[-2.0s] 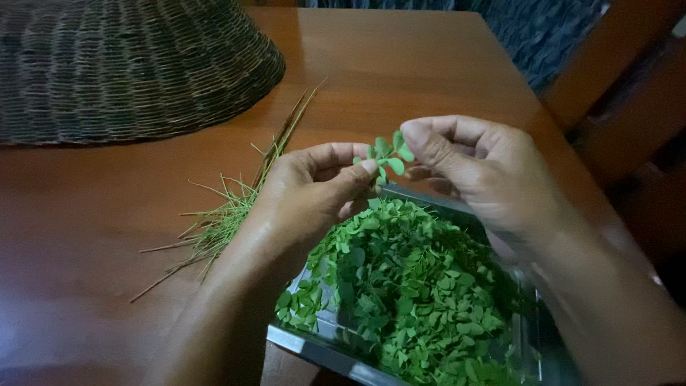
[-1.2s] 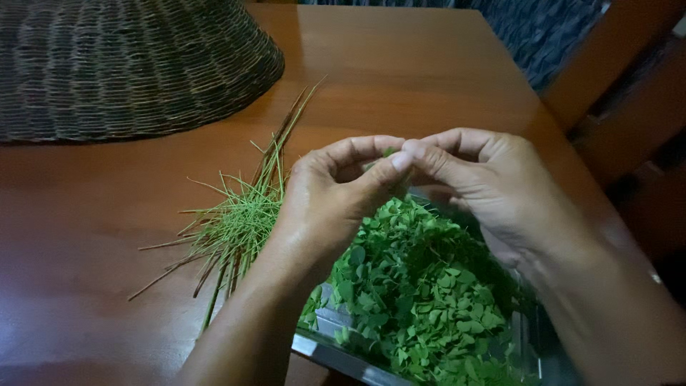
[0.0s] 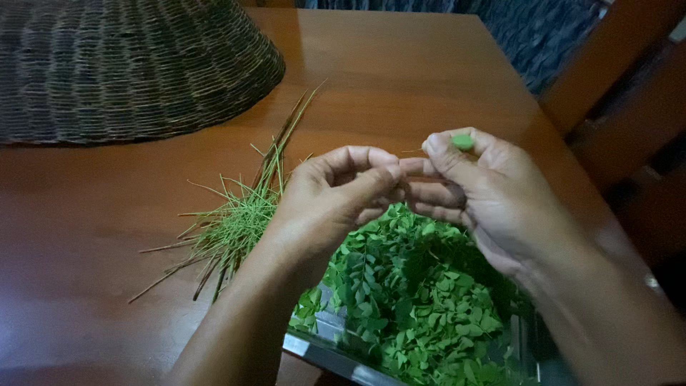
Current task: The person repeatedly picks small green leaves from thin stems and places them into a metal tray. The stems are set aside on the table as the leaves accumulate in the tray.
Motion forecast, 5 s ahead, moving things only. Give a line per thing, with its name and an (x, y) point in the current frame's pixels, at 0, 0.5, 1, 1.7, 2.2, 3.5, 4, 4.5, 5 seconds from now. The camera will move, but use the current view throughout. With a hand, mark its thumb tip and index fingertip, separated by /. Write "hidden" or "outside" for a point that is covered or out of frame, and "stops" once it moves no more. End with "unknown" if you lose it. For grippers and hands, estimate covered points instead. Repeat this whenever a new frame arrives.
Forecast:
small leafy sprig: (409, 153) (400, 169) (406, 177) (362, 174) hidden hidden hidden hidden hidden
heap of loose green leaves: (411, 289) (411, 289) (411, 289) (411, 289) (411, 289) (411, 289) (410, 281) (390, 269) (416, 241)
left hand: (389, 173)/(391, 173) (391, 174)/(388, 176) (403, 181)/(388, 188) (355, 170)/(367, 197) (287, 182)/(281, 183) (346, 181)/(354, 175) (317, 190)/(328, 188) (328, 192)/(337, 190) (358, 178)/(366, 177)
right hand: (442, 142)/(428, 152) (416, 162)/(403, 180) (418, 172)/(410, 179) (406, 231)/(402, 224) (392, 211)/(388, 202) (411, 208)/(402, 208) (345, 333)/(333, 251) (372, 239)/(366, 221) (409, 164)/(384, 154)

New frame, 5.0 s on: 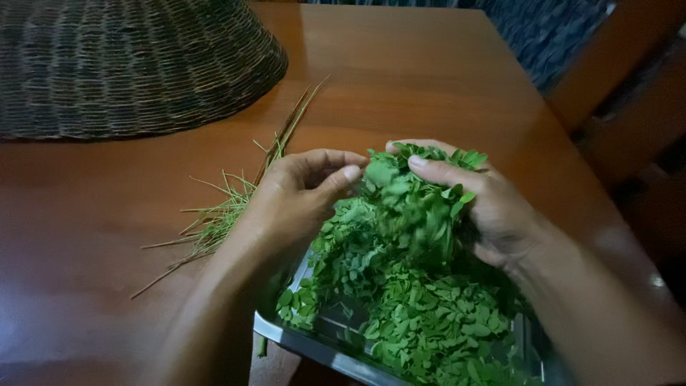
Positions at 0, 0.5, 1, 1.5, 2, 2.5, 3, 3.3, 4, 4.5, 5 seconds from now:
small leafy sprig: hidden hidden (385, 175) (371, 165) (379, 163) (403, 148) (405, 151) (408, 150) (393, 177) (393, 171) (399, 170)
heap of loose green leaves: (416, 236) (422, 240) (407, 270) (400, 291) stops
left hand: (358, 172)/(366, 171) (369, 180)/(371, 166) (357, 172)/(361, 170) (351, 163)/(356, 153) (355, 154)/(358, 154) (380, 155)/(379, 157) (362, 134)/(365, 154) (370, 149)/(373, 163) (374, 161)/(374, 183) (377, 147)/(382, 165) (363, 148)/(375, 172)
right hand: (410, 158)/(384, 148) (436, 167)/(391, 143) (434, 166)/(387, 148) (425, 157)/(386, 175) (397, 170)/(381, 146) (422, 143)/(416, 143) (429, 149)/(423, 148) (433, 142)/(427, 142) (371, 211)/(364, 145) (408, 166)/(398, 163) (417, 158)/(396, 157)

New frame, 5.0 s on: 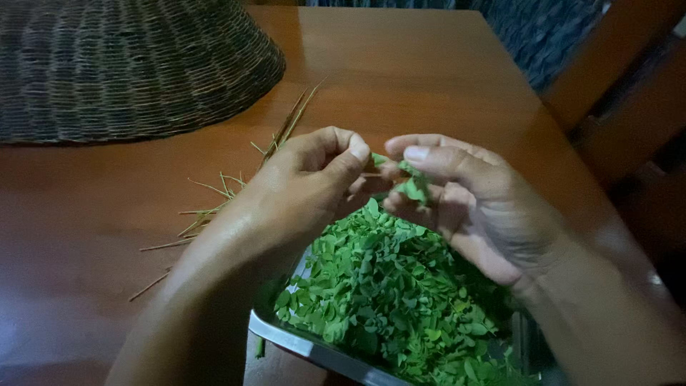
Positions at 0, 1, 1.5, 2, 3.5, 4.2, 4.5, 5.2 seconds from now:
small leafy sprig: (394, 169) (395, 156) (409, 152) (394, 162) (331, 195) (348, 180) hidden hidden
left hand: (359, 148)/(371, 171) (333, 125)/(368, 143) (362, 180)/(369, 193) (379, 158)/(383, 172) (317, 180)/(309, 202) (338, 170)/(337, 209) (264, 155)/(272, 178) (261, 202)/(259, 198)
right hand: (412, 156)/(392, 156) (419, 156)/(418, 156) (419, 156)/(416, 153) (407, 167)/(401, 163) (341, 215)/(335, 197) (372, 183)/(362, 183) (366, 211)/(374, 229) (345, 337)/(309, 295)

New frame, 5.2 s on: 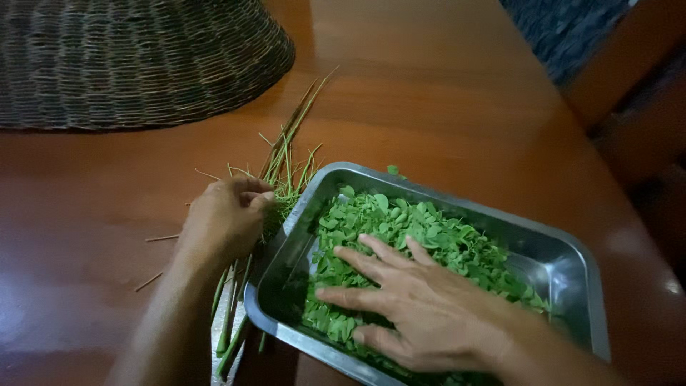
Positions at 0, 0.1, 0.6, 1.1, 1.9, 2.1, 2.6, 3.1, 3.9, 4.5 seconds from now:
heap of loose green leaves: (416, 277) (416, 277) (420, 279) (411, 256) (417, 270) (411, 291) (411, 290) (412, 289) (419, 267) (416, 291)
rectangular metal tray: (428, 287) (428, 287) (428, 287) (428, 287) (428, 287) (428, 287) (428, 287) (426, 295) (426, 301) (426, 301)
left hand: (268, 198)/(266, 193) (277, 198)/(277, 190) (300, 219)/(295, 204) (323, 177)/(333, 172) (332, 185)/(340, 185) (312, 186)/(319, 180) (312, 195)/(320, 185) (316, 202)/(325, 193) (383, 175)/(385, 155) (384, 184)/(382, 179)
right hand: (350, 339)/(314, 295) (368, 350)/(328, 300) (362, 278)/(342, 271) (401, 172)/(384, 177) (416, 184)/(393, 190) (389, 212)/(401, 227) (317, 286)/(320, 218) (342, 261)/(332, 245) (425, 173)/(401, 160) (426, 197)/(408, 199)

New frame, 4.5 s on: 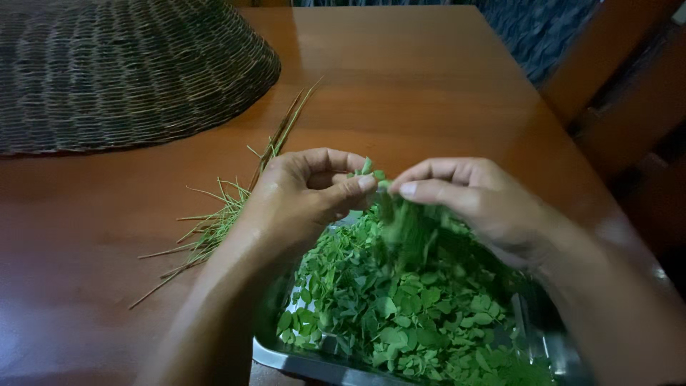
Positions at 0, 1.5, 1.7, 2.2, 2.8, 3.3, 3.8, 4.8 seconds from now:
small leafy sprig: (371, 175) (383, 143) (386, 140) (396, 138) (409, 137) (382, 174) hidden hidden
heap of loose green leaves: (402, 284) (395, 288) (395, 288) (395, 288) (395, 288) (395, 288) (395, 288) (385, 275)
left hand: (366, 183)/(364, 179) (375, 144)/(370, 138) (378, 140)/(370, 137) (395, 156)/(386, 148) (410, 153)/(404, 157) (368, 147)/(378, 171) (309, 191)/(299, 192) (266, 194)/(263, 189)
right hand: (407, 193)/(392, 197) (418, 140)/(404, 132) (405, 144)/(388, 147) (413, 143)/(397, 156) (415, 142)/(404, 146) (414, 156)/(408, 185) (413, 242)/(423, 225) (376, 292)/(363, 237)

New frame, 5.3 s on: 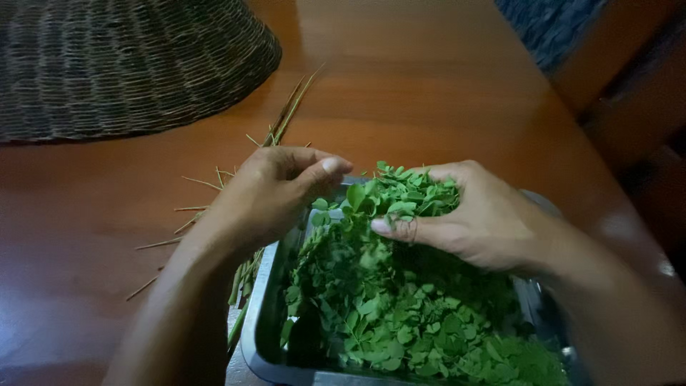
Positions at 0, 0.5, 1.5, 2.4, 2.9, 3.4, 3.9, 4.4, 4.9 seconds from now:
small leafy sprig: (358, 198) (363, 166) (415, 199) (412, 143) (411, 144) (418, 148) (428, 146) (431, 153) (446, 146)
heap of loose green leaves: (405, 252) (411, 250) (404, 292) stops
left hand: (335, 167)/(343, 181) (364, 177)/(358, 181) (412, 196)/(402, 161) (408, 152)/(414, 155) (405, 150)/(406, 149) (409, 150)/(408, 149) (393, 154)/(398, 155) (398, 175)/(395, 173) (414, 160)/(414, 147)
right hand: (380, 235)/(393, 225) (395, 211)/(411, 221) (420, 197)/(417, 194) (437, 142)/(423, 151) (467, 118)/(452, 131) (443, 135)/(425, 148) (464, 118)/(447, 143) (481, 118)/(470, 137) (453, 145)/(447, 155)

